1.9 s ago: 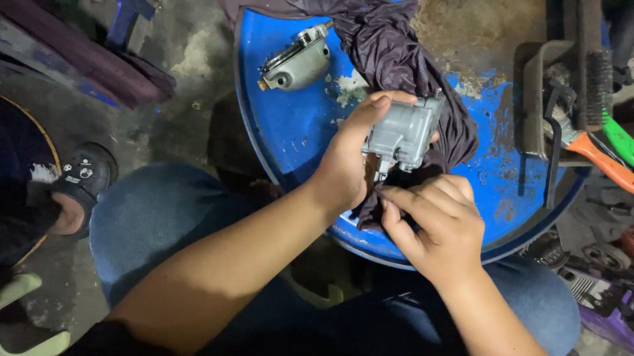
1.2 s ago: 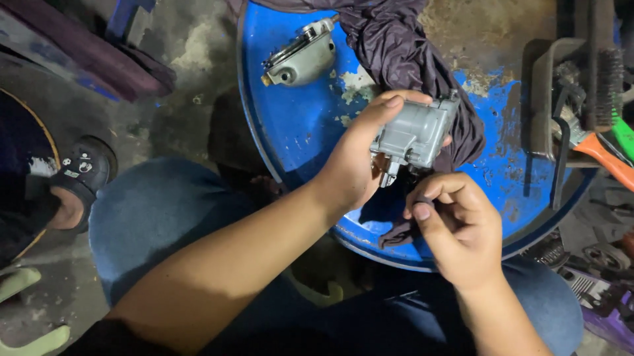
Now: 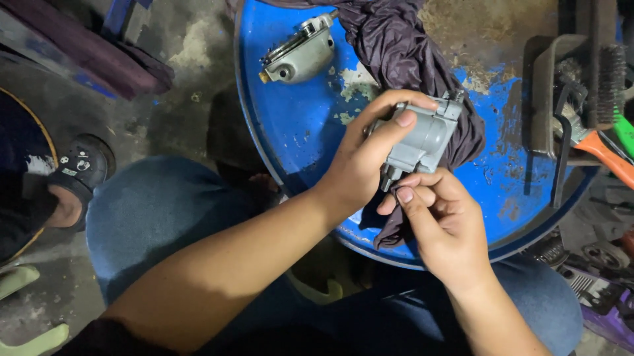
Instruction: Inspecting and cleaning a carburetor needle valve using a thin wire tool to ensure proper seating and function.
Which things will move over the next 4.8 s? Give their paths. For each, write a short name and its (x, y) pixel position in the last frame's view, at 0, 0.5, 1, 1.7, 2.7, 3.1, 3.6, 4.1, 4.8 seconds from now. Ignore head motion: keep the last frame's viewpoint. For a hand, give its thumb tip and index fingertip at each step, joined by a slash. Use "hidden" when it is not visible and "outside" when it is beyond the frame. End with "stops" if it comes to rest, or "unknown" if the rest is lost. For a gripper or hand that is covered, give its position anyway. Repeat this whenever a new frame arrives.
grey metal carburetor body: (420, 135) (421, 137) (404, 123) (405, 123) (410, 128) (411, 130) (409, 132) (414, 134) (410, 129)
left hand: (410, 113)/(431, 112) (415, 117)/(434, 113) (385, 92)/(413, 95) (382, 95)/(410, 99) (393, 99)/(420, 103) (394, 96)/(421, 99) (393, 96)/(423, 102) (399, 99)/(428, 106) (391, 98)/(421, 99)
right hand: (405, 192)/(402, 190) (399, 187)/(407, 188) (388, 191)/(391, 194) (384, 191)/(384, 188) (388, 188)/(390, 180) (393, 189)/(392, 182) stops

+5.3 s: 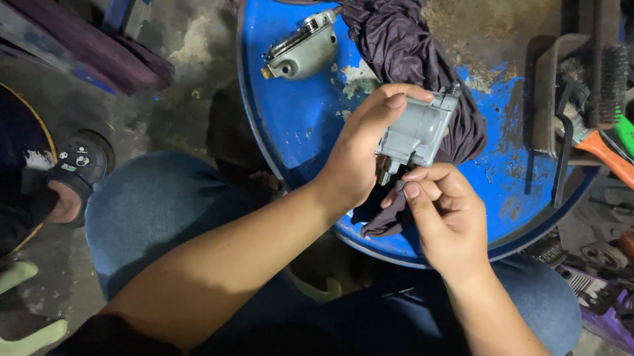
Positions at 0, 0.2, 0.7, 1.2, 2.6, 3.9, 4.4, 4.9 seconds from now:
left hand: (399, 96)/(431, 101) (400, 97)/(430, 103) (405, 103)/(433, 109) (403, 102)/(430, 107) (411, 111)/(435, 111) (399, 99)/(424, 106) (392, 94)/(417, 97) (397, 94)/(421, 100)
right hand: (411, 187)/(409, 183) (404, 185)/(405, 184) (401, 182)/(406, 185) (397, 184)/(401, 179) (389, 190)/(386, 189) (394, 188)/(389, 183) (399, 188)/(402, 177) (397, 191)/(400, 189)

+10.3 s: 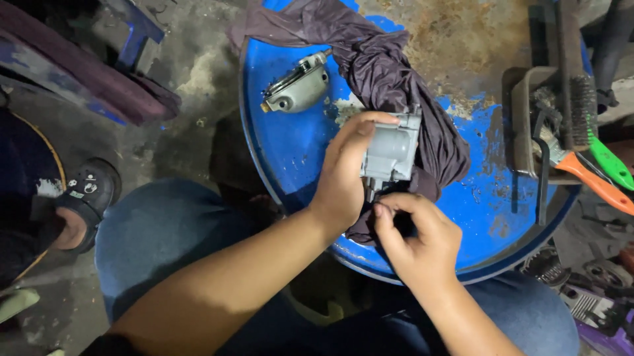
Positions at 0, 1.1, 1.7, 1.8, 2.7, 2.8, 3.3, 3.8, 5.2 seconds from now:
grey metal carburetor body: (390, 150) (383, 147) (390, 152) (389, 152) (393, 154) (392, 154) (392, 153) (390, 151) (403, 163)
thin metal wire: hidden hidden hidden hidden (414, 209) (410, 214) (389, 211) (383, 206) (385, 216)
left hand: (367, 124)/(396, 126) (362, 123)/(390, 121) (371, 123)/(397, 127) (371, 122)/(397, 127) (379, 132)/(408, 127) (381, 128)/(410, 123) (380, 129)/(407, 124) (378, 123)/(408, 119) (386, 128)/(415, 136)
right hand: (383, 206)/(383, 204) (480, 202)/(485, 180) (453, 204)/(459, 207) (436, 210)/(446, 209) (419, 211)/(427, 205) (414, 212)/(417, 204) (395, 219)/(399, 207) (387, 218)/(392, 203) (389, 218)/(390, 215)

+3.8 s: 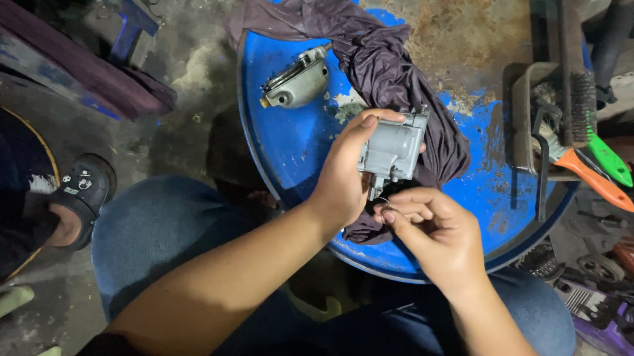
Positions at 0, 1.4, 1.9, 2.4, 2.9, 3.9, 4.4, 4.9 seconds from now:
grey metal carburetor body: (393, 148) (406, 160) stops
thin metal wire: (384, 203) (387, 214) stops
left hand: (381, 120)/(411, 116) (389, 124)/(417, 133) (390, 125)/(419, 134) stops
right hand: (388, 215)/(393, 200) (391, 216)/(391, 213) (391, 218)/(392, 220) stops

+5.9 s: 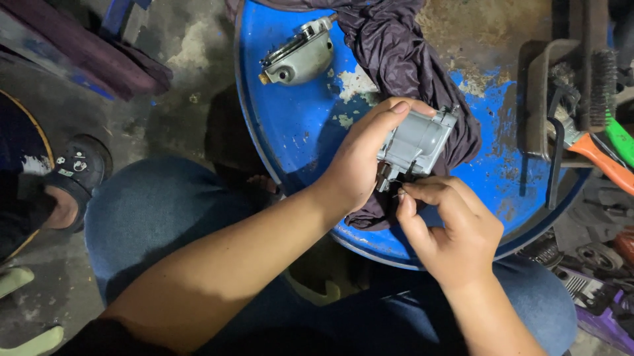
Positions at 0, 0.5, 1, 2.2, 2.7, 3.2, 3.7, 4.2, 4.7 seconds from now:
grey metal carburetor body: (416, 142) (416, 141) (412, 141) (407, 133) (400, 130) (408, 133) (401, 128) (406, 134) (411, 135)
thin metal wire: (399, 190) (413, 190) hidden hidden hidden hidden hidden hidden hidden
left hand: (399, 107)/(431, 117) (399, 107)/(427, 114) (398, 102)/(426, 111) (388, 98)/(421, 106) (382, 95)/(410, 99) (387, 99)/(421, 108) (377, 91)/(412, 99) (383, 100)/(416, 102) (390, 102)/(422, 108)
right hand: (407, 191)/(407, 195) (420, 194)/(421, 194) (483, 179)/(478, 164) (393, 195)/(393, 192) (390, 195)/(383, 184) (394, 199)/(390, 184) (381, 206)/(379, 194) (390, 196)/(390, 189) (386, 189)/(395, 180)

